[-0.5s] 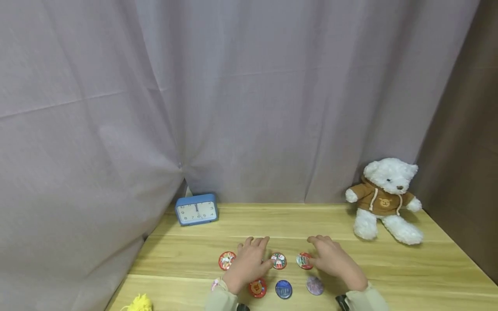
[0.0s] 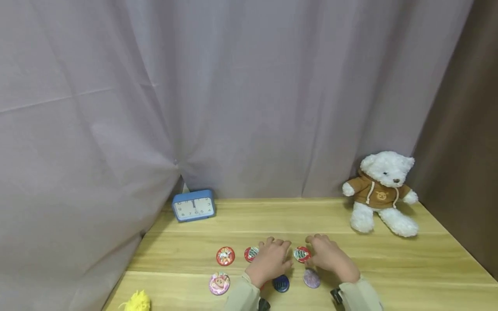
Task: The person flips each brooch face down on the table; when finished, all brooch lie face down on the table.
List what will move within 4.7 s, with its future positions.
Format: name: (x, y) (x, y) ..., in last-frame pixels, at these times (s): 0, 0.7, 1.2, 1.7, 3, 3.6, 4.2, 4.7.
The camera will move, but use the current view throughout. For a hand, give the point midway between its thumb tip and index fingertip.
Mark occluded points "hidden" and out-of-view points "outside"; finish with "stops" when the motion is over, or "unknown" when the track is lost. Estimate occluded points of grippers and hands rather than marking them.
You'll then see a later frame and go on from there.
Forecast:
red and white Christmas tree brooch: (302, 255) (304, 254) (302, 252) (299, 248) (300, 240) (301, 242) (302, 249) (302, 252)
left hand: (299, 252) (306, 259) (306, 256) (304, 253) (303, 235) (307, 245) (305, 250) (307, 254)
right hand: (312, 253) (311, 258) (310, 257) (305, 251) (310, 240) (311, 244) (311, 251) (313, 255)

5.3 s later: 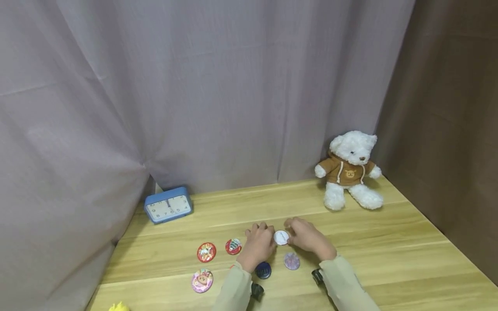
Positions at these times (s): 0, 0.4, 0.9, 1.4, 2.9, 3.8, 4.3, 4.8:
left hand: (282, 240) (272, 237) (259, 244) (261, 246) (258, 233) (262, 241) (260, 242) (248, 237)
right hand: (294, 234) (283, 230) (269, 238) (267, 245) (269, 237) (267, 237) (268, 238) (255, 237)

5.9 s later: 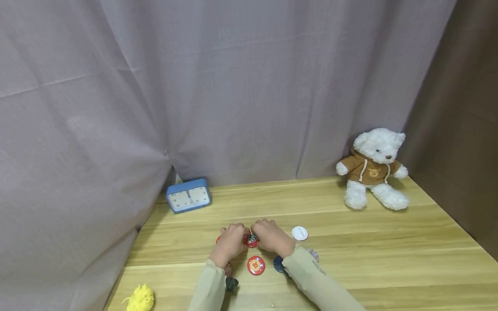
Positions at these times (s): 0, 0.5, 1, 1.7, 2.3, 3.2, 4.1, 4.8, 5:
left hand: (256, 244) (257, 242) (254, 236) (258, 230) (258, 229) (259, 237) (234, 235) (227, 247) (227, 247)
right hand: (266, 240) (269, 240) (268, 237) (267, 232) (267, 231) (266, 234) (247, 237) (239, 243) (241, 243)

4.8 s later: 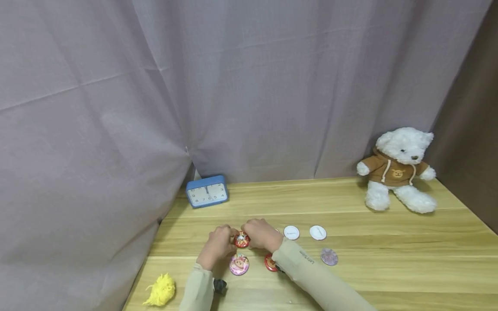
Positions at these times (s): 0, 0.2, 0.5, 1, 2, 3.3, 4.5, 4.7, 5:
left hand: (244, 244) (245, 243) (246, 240) (247, 235) (245, 227) (248, 240) (239, 246) (238, 250) (237, 254)
right hand: (257, 240) (258, 240) (259, 241) (257, 234) (252, 229) (255, 236) (257, 252) (253, 257) (251, 263)

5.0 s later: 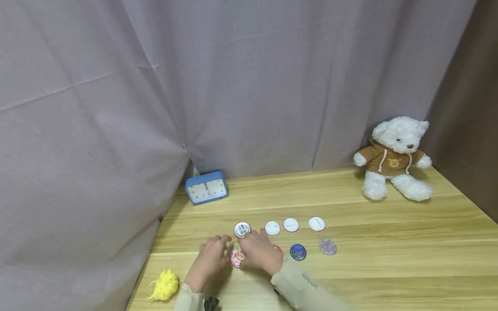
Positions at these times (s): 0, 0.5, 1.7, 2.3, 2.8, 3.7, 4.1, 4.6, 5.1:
pink cartoon brooch: (239, 258) (239, 258) (236, 257) (232, 251) (232, 243) (234, 245) (236, 249) (239, 253) (240, 254)
left hand: (238, 248) (239, 255) (240, 256) (239, 250) (237, 244) (238, 242) (242, 250) (245, 257) (249, 254)
right hand: (251, 256) (250, 260) (252, 259) (251, 255) (250, 245) (245, 243) (247, 248) (251, 253) (251, 253)

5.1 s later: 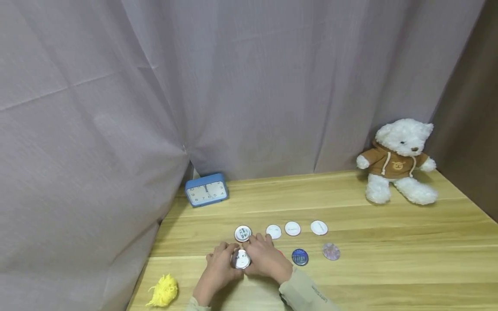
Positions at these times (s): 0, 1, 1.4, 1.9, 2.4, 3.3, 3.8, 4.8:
red brooch with orange tiger: (277, 257) (277, 257) (276, 260) (276, 259) (275, 248) (277, 247) (278, 246) (275, 255)
left hand: (250, 259) (278, 257) (281, 260) (282, 262) (280, 249) (279, 244) (279, 241) (278, 258)
right hand: (252, 258) (284, 259) (289, 262) (287, 264) (285, 248) (287, 242) (287, 249) (287, 257)

